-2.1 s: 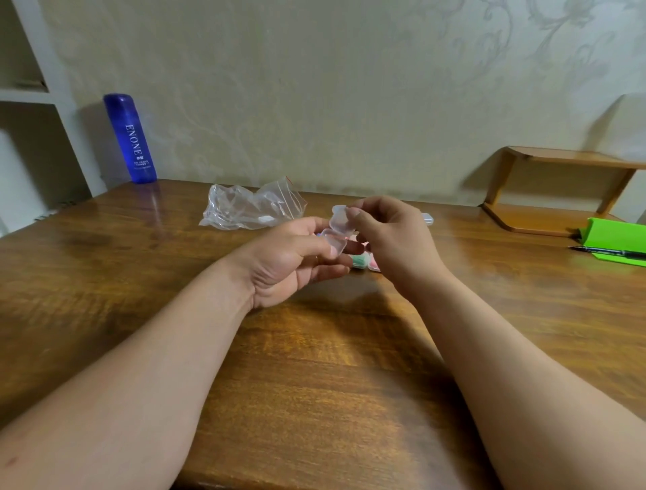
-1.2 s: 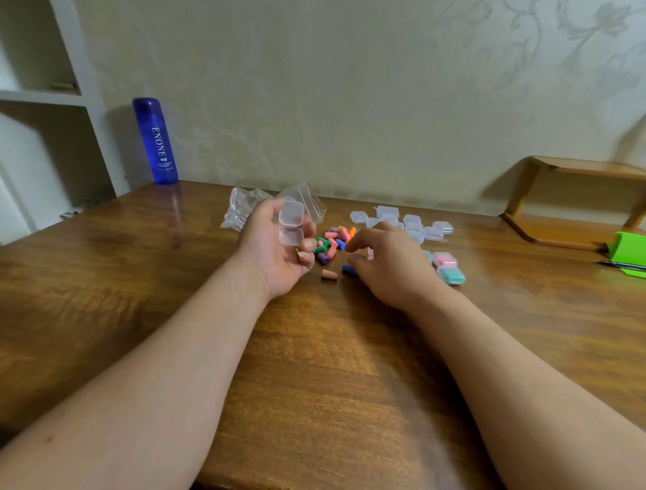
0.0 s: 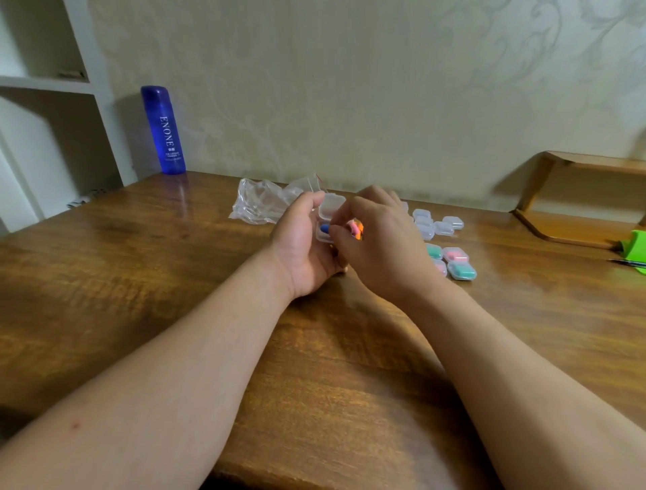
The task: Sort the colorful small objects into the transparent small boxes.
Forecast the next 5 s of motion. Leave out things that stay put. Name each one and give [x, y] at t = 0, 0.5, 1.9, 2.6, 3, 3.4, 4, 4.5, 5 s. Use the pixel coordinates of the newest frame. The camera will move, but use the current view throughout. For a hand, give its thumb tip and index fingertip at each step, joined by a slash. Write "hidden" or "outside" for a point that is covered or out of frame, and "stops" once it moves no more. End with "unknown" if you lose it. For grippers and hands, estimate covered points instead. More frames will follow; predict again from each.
small clear hinged box: [328, 219] [316, 216] [319, 213] [330, 219] [333, 219] [328, 229] [349, 226] [443, 251] [469, 287]
blue foam earplug: [350, 237] [350, 237] [360, 197] [328, 228] [331, 229] hidden hidden hidden hidden
left hand: [327, 199]/[350, 212] [315, 198]/[335, 215] [314, 193]/[338, 213] [324, 194]/[355, 215] [326, 191]/[356, 217] [333, 202]/[361, 219] [350, 221]/[352, 212] [365, 204]/[370, 206] [362, 199]/[373, 204]
right hand: [340, 228]/[334, 226] [371, 208]/[362, 211] [375, 199]/[368, 202] [343, 222]/[337, 221] [363, 194]/[347, 194] [328, 242]/[332, 223] [344, 238]/[347, 205] [435, 260]/[434, 235] [463, 297]/[461, 273]

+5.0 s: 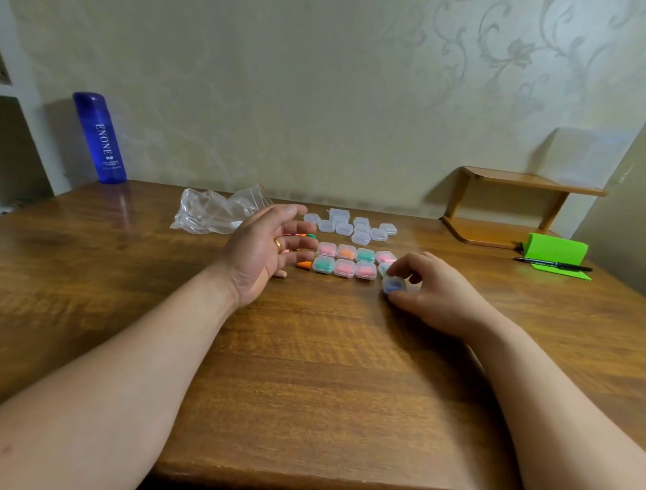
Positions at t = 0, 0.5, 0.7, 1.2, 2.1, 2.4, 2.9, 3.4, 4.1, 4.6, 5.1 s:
small clear hinged box: [312, 219] [312, 219] [312, 219] [312, 222] [313, 229] [315, 234] [312, 238] [314, 231] [303, 248] [234, 222] [234, 224]
left hand: [295, 210]/[307, 214] [287, 197]/[298, 200] [275, 184]/[287, 186] [252, 191]/[265, 194] [317, 229]/[316, 218] [316, 236]/[321, 222] [312, 243]/[317, 233] [308, 242]/[309, 227] [306, 220]/[328, 247] [228, 202]/[257, 219] [229, 205]/[254, 221]
right hand: [388, 295]/[386, 273] [368, 247]/[369, 239] [344, 227]/[340, 222] [306, 220]/[301, 209] [316, 222]/[318, 221] [318, 226]/[322, 232] [316, 233]/[321, 236] [337, 227]/[331, 224] [313, 222]/[309, 218] [303, 228]/[296, 228] [271, 243]/[279, 245]

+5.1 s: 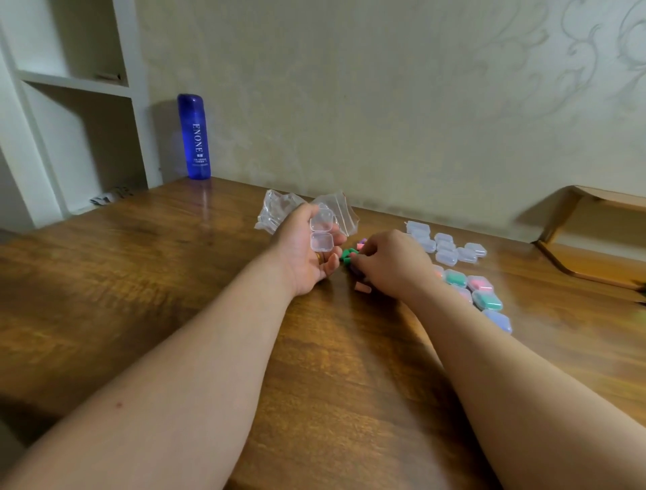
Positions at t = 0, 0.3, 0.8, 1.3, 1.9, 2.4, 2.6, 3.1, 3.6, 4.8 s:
small clear hinged box: [322, 231] [331, 232] [347, 236] [321, 228] [316, 225] [323, 228] [358, 233] [372, 246] [371, 245] [372, 256]
green foam earplug: [348, 261] [373, 235] [350, 249] [322, 240] [316, 242] [324, 244] [357, 252] [375, 264] [374, 264] hidden
green foam earplug: hidden hidden hidden [347, 255] [342, 252] [357, 250] [363, 248] [384, 245] [380, 257] hidden
left hand: [318, 211]/[341, 230] [330, 212]/[352, 230] [350, 213]/[370, 232] [315, 197]/[338, 217] [304, 205]/[327, 222] [316, 205]/[338, 223] [350, 210]/[375, 235] [370, 225]/[398, 247] [368, 223]/[391, 244] [379, 253]/[387, 241]
right hand: [354, 254]/[360, 256] [379, 236]/[380, 237] [360, 247]/[360, 245] [389, 231]/[381, 233] [343, 255]/[332, 244] [368, 233]/[359, 235] [408, 235]/[406, 238] [395, 248]/[391, 245] [391, 247]/[387, 248] [382, 269]/[386, 235]

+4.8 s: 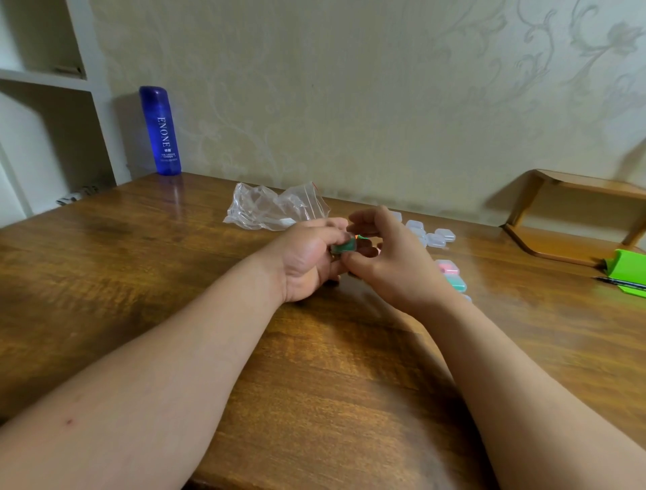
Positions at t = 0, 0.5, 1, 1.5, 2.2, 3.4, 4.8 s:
small clear hinged box: [343, 245] [345, 248] [435, 247] [427, 293] [423, 300] stops
small clear hinged box: [378, 228] [378, 228] [378, 228] [378, 228] [378, 228] [382, 245] [365, 231]
left hand: [345, 241]/[355, 229] [350, 243]/[363, 232] [337, 210]/[341, 211] [330, 211]/[336, 210] [300, 188]/[325, 225] [383, 244]/[376, 241] [372, 234]/[370, 219]
right hand: [348, 256]/[351, 223] [345, 252]/[349, 223] [428, 252]/[421, 234] [415, 300]/[409, 283] [400, 228]/[390, 219] [382, 243]/[376, 232] [387, 229]/[385, 231]

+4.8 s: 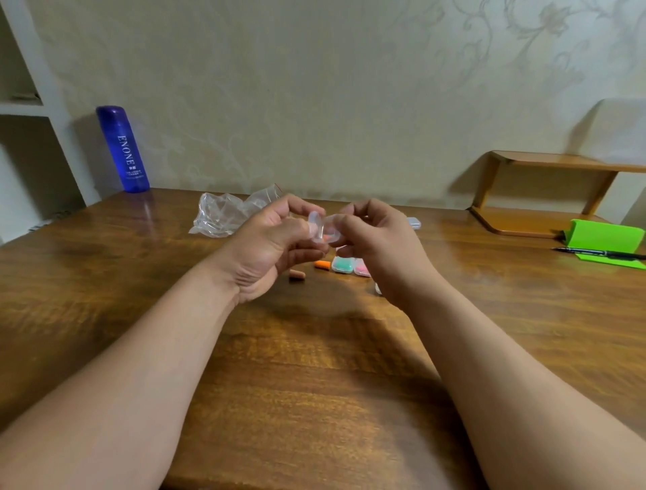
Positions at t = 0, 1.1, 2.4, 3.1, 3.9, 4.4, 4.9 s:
small clear hinged box: [324, 227] [231, 221] [271, 237] [240, 226] [245, 228] [272, 237] [274, 236]
pink foam earplug: [300, 253] [300, 253] [267, 245] [234, 242] [243, 243] [268, 252] [268, 252]
pink foam earplug: [290, 250] [290, 250] [290, 250] [290, 250] [301, 246] [275, 237] [272, 245]
left hand: [324, 229]/[322, 215] [230, 206]/[258, 213] [260, 211]/[292, 224] [230, 205]/[259, 219] [237, 213]/[259, 220] [258, 207]/[294, 222] [259, 206]/[299, 226]
right hand: [339, 224]/[338, 225] [349, 231]/[341, 234] [277, 242]/[266, 234] [332, 222]/[322, 219] [298, 237]/[300, 238] [276, 232]/[276, 233] [270, 238]/[270, 230]

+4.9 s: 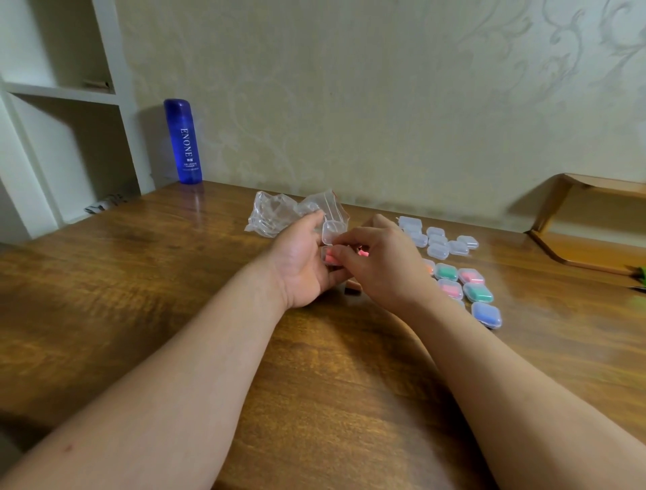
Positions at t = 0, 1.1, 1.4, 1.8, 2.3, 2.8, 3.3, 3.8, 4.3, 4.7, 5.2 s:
small clear hinged box: [333, 243] [340, 248] [351, 246] [385, 258] [423, 282] [420, 303] stops
small clear hinged box: [437, 251] [437, 251] [437, 251] [437, 251] [437, 251] [437, 251] [437, 251] [437, 251] [437, 251] [422, 244] [400, 235]
left hand: [325, 212]/[361, 236] [348, 239]/[363, 244] [359, 245]/[366, 247] [396, 257]/[406, 262] [366, 230]/[367, 236] [364, 228]/[365, 232] [367, 228]/[372, 232] [342, 187]/[361, 222] [338, 182]/[356, 222] [327, 179]/[349, 216] [404, 242]/[406, 217]
right hand: [332, 246]/[332, 237] [335, 251]/[349, 228] [387, 209]/[387, 204] [386, 272]/[389, 248] [419, 285]/[408, 270] [412, 300]/[402, 289] [412, 262]/[414, 261] [481, 223]/[468, 224] [432, 238]/[444, 238] [427, 245]/[441, 244] [407, 228]/[402, 226]

